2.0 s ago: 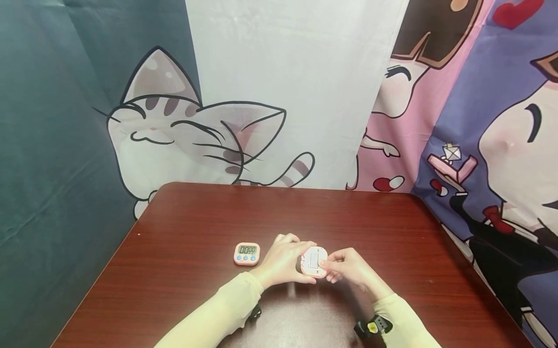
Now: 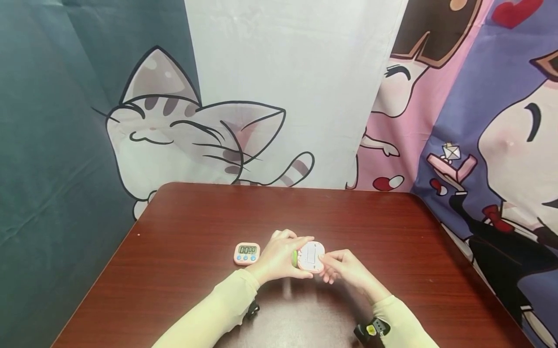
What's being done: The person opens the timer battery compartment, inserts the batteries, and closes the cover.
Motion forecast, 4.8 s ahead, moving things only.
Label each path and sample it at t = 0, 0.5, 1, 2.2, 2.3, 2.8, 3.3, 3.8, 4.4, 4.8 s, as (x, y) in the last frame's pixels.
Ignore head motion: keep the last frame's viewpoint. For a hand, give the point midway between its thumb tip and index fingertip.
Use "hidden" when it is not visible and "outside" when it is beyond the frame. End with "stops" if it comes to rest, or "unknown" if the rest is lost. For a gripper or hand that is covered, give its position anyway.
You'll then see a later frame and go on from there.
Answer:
pink battery cover: (320, 257) (320, 257) (321, 262) (322, 258) (322, 258) (328, 272) (324, 301) stops
right hand: (318, 265) (314, 255) (315, 260) (318, 257) (318, 257) (325, 267) (322, 293) (325, 295) (325, 291) (333, 275)

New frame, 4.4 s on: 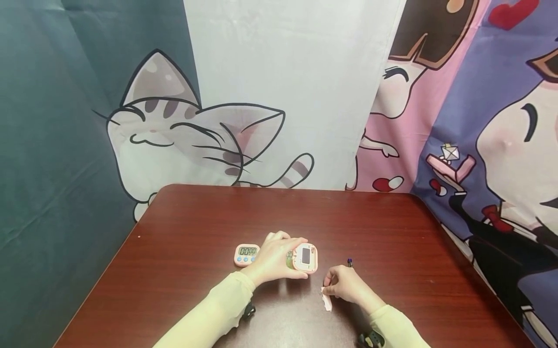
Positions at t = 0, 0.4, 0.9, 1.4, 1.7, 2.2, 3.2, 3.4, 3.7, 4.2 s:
small dark battery: (350, 262) (350, 263) (350, 265) (351, 261) (350, 260) (350, 258) (317, 253) (316, 254) stops
right hand: (325, 292) (333, 276) (353, 267) (348, 263) (348, 266) (349, 261) (319, 255) (317, 258) (316, 260) (316, 266)

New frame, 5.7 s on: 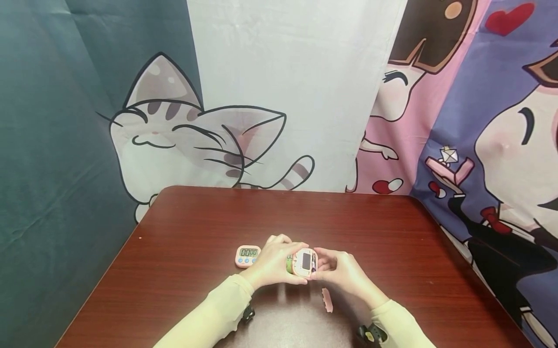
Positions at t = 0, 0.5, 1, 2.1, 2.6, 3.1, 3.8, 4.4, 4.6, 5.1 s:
pink battery cover: (327, 300) (327, 300) (327, 300) (327, 300) (327, 300) (328, 297) (328, 281) (322, 263) (322, 263) (316, 263)
right hand: (311, 264) (311, 267) (313, 268) (317, 268) (322, 291) (322, 295) (325, 287) (321, 268) (321, 264) (316, 269)

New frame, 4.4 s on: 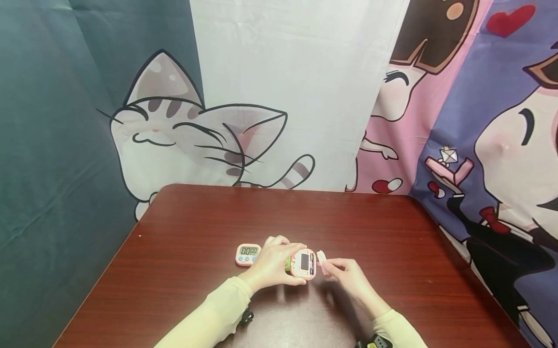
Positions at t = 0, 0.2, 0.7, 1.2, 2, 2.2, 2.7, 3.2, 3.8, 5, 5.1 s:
pink battery cover: (323, 262) (323, 262) (317, 261) (316, 264) (319, 273) (319, 272) (318, 268) (318, 273) (319, 271) (318, 266) (318, 266)
right hand: (321, 266) (322, 262) (317, 267) (317, 271) (317, 278) (319, 277) (318, 275) (316, 279) (317, 277) (317, 270) (317, 270)

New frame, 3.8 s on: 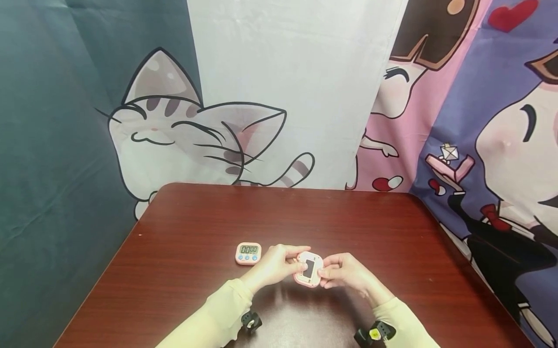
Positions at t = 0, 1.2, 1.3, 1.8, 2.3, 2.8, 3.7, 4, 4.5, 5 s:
pink digital timer: (309, 269) (309, 265) (309, 265) (306, 267) (307, 254) (307, 253) (304, 255) (304, 257) (307, 261) (305, 265)
pink battery cover: (318, 270) (317, 265) (318, 265) (315, 267) (315, 259) (316, 258) (310, 259) hidden hidden hidden
right hand: (317, 276) (317, 269) (317, 269) (311, 266) (313, 258) (312, 258) (311, 260) (312, 255) (303, 263) (306, 267)

